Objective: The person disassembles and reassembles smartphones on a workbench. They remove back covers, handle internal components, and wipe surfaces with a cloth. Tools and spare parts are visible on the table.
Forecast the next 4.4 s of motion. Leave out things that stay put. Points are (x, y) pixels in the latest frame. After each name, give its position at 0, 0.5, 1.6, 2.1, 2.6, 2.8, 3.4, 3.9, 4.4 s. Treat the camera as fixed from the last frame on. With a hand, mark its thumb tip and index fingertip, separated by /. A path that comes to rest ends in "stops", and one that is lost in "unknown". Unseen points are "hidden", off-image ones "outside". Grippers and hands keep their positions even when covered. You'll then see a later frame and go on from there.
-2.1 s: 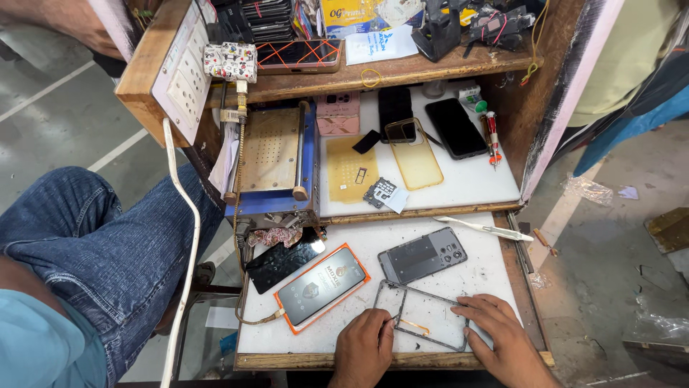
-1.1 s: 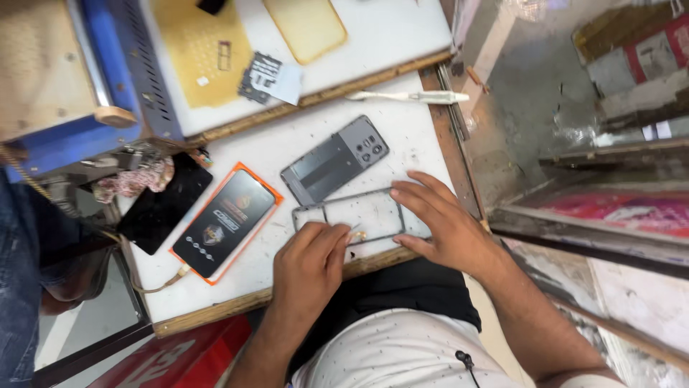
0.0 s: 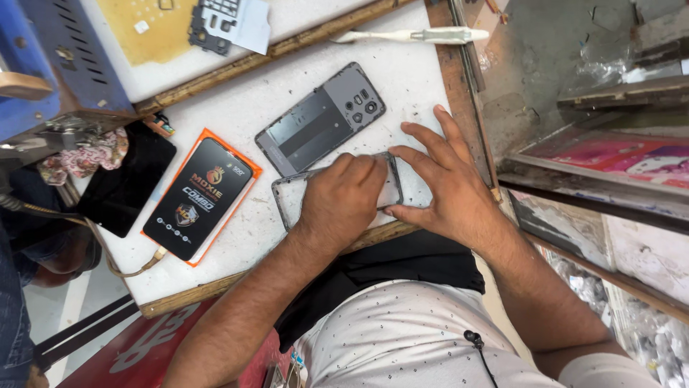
hollow gray phone midframe: (336, 194) (334, 188) (321, 196) (328, 193) stops
left hand: (374, 187)/(380, 167) (389, 215)/(388, 202) (317, 217)/(315, 208) (376, 172)/(368, 173) (378, 176)/(370, 172) (377, 175)/(369, 174) (368, 172)/(364, 159) (373, 173)/(373, 159) (370, 172)/(370, 158)
right hand: (392, 214)/(391, 152) (396, 210)/(392, 149) (387, 215)/(396, 151) (389, 216)/(391, 178) stops

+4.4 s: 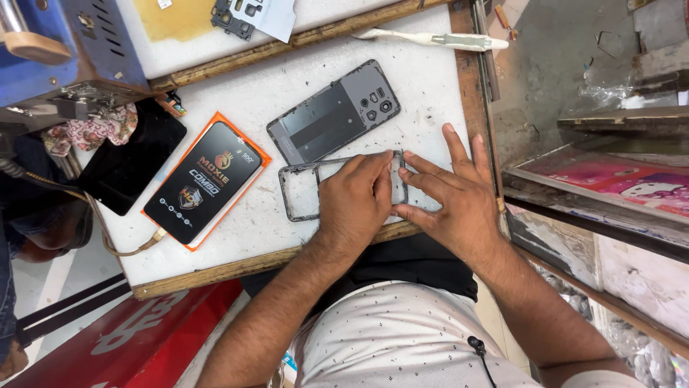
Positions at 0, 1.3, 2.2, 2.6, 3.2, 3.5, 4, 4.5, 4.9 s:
hollow gray phone midframe: (342, 186) (343, 186) (347, 185) (347, 185) (347, 185) (347, 185) (351, 198) stops
small metal scraper blade: hidden hidden (375, 223) (350, 229) (314, 238) (281, 216) hidden hidden hidden
left hand: (386, 166)/(387, 153) (385, 165)/(387, 152) (359, 238)/(366, 225) (365, 266)/(363, 257) (305, 250)/(308, 233) (277, 225)/(275, 213) (303, 191)/(297, 184) (310, 194)/(301, 187) (312, 194)/(305, 186)
right hand: (396, 214)/(401, 174) (396, 212)/(401, 170) (400, 228)/(411, 193) (398, 262)/(403, 243) (406, 218)/(415, 215) (389, 218)/(377, 158) (382, 230)/(373, 171) stops

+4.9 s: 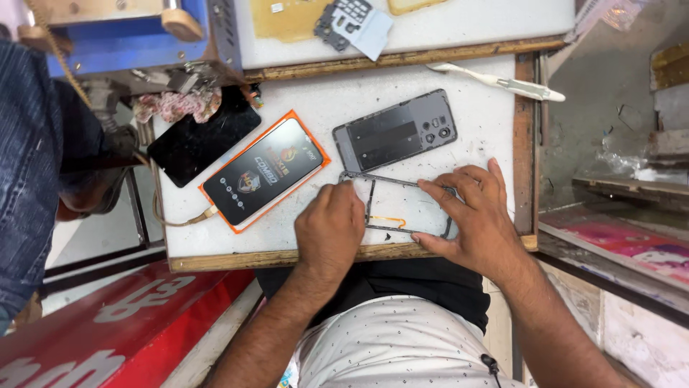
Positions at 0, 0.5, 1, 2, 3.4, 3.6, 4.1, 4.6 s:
hollow gray phone midframe: (398, 207) (396, 205) (394, 204) (392, 202) (399, 204) (404, 200) (420, 149) (396, 102)
small metal scraper blade: hidden hidden hidden hidden (269, 210) (269, 187) (287, 172) (288, 159)
left hand: (361, 196)/(356, 187) (351, 192)/(347, 184) (361, 191)/(357, 183) (373, 196)/(369, 194) (259, 232)/(261, 206) (258, 217)/(270, 199) (282, 206)/(290, 187) (296, 184)/(284, 152)
right hand: (416, 239)/(421, 183) (418, 238)/(420, 183) (418, 238)/(419, 182) (415, 237)/(417, 181) (412, 240)/(414, 181) (419, 236)/(420, 183) (434, 192)/(451, 135) (414, 142)/(406, 83)

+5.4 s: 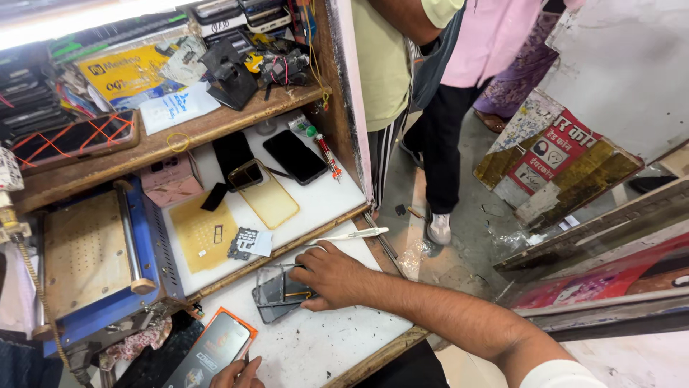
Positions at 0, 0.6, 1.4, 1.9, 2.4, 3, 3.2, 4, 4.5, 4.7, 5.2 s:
hollow gray phone midframe: (286, 285) (214, 235) (245, 228) stops
gray phone back cover: (282, 297) (214, 243) (244, 231) stops
small metal scraper blade: (247, 358) (253, 362) (249, 328) (245, 303) stops
smartphone with airplane wallpaper: hidden (613, 91) (613, 91) (328, 241) (325, 337) (330, 310) (330, 314) (342, 340) (341, 324) (327, 326) (328, 334)
left hand: (262, 365)/(263, 349) (262, 374)/(263, 356) (234, 325)/(237, 307) (279, 256)/(287, 243) (263, 324)/(278, 307) outside/(327, 376) outside/(327, 373) (249, 331)/(242, 309) (265, 386)/(254, 369) outside/(291, 367) (238, 373)/(249, 338)
right hand: (306, 307)/(296, 273) (240, 257)/(229, 221) (342, 276)/(341, 289) (398, 258)/(383, 248) (333, 304)/(291, 334) (328, 295)/(285, 318) (328, 299)/(286, 319) (326, 324)/(285, 348) (331, 307)/(293, 325) (323, 312)/(291, 333) (315, 326)/(281, 340)

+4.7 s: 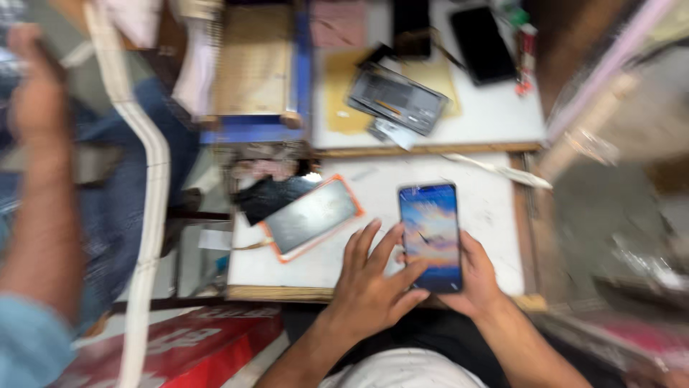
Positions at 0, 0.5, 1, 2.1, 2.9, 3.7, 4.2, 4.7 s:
hollow gray phone midframe: (396, 99) (396, 99) (396, 99) (396, 99) (396, 99) (396, 99) (491, 66) (501, 78)
gray phone back cover: (395, 102) (395, 102) (395, 102) (395, 102) (395, 102) (395, 102) (395, 102) (410, 94)
small metal scraper blade: (364, 172) (364, 172) (364, 172) (364, 172) (393, 181) (392, 214) (385, 224) (395, 227)
smartphone with airplane wallpaper: (431, 237) (426, 253) (511, 220) outside hidden hidden hidden hidden
left hand: (424, 294)/(423, 261) (367, 234)/(381, 209) (357, 253)/(365, 245) (389, 249)/(396, 235) (383, 182)/(387, 172) (388, 222)/(387, 216) (383, 232)/(382, 225) (389, 234)/(390, 226)
right hand: (463, 230)/(414, 227) (454, 239)/(408, 229) (551, 243)/(495, 187) outside outside (458, 145)/(468, 110) (488, 113)/(526, 77) (431, 87)/(436, 74)

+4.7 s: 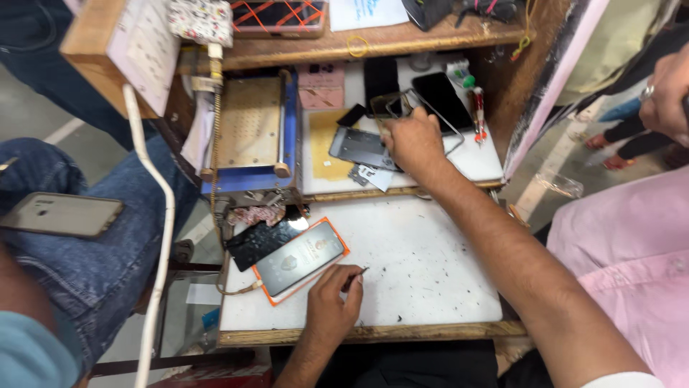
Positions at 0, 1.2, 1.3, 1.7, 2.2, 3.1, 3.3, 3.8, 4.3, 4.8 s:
gray phone back cover: (366, 149) (392, 271) (395, 279) (394, 294) (392, 299) (395, 295) (399, 306) (385, 286) (392, 298) (411, 278)
small metal scraper blade: (363, 271) hidden hidden hidden (383, 292) (374, 278) (390, 256) (392, 245) stops
left hand: (358, 278)/(358, 271) (381, 274)/(390, 278) (385, 280)/(394, 282) (347, 332)/(353, 324) (382, 293)/(381, 288) (377, 279)/(374, 274) (392, 258)/(385, 247) (393, 290)/(396, 283) (396, 300)/(399, 297) (406, 297)/(400, 291)
right hand: (384, 141)/(386, 130) (451, 222)/(450, 223) (455, 227)/(459, 230) (455, 252)/(458, 246) (396, 330)/(398, 287) (400, 328)/(403, 291) (407, 319)/(406, 291) (408, 302)/(403, 282) (416, 277)/(410, 286) (415, 270)/(410, 259)

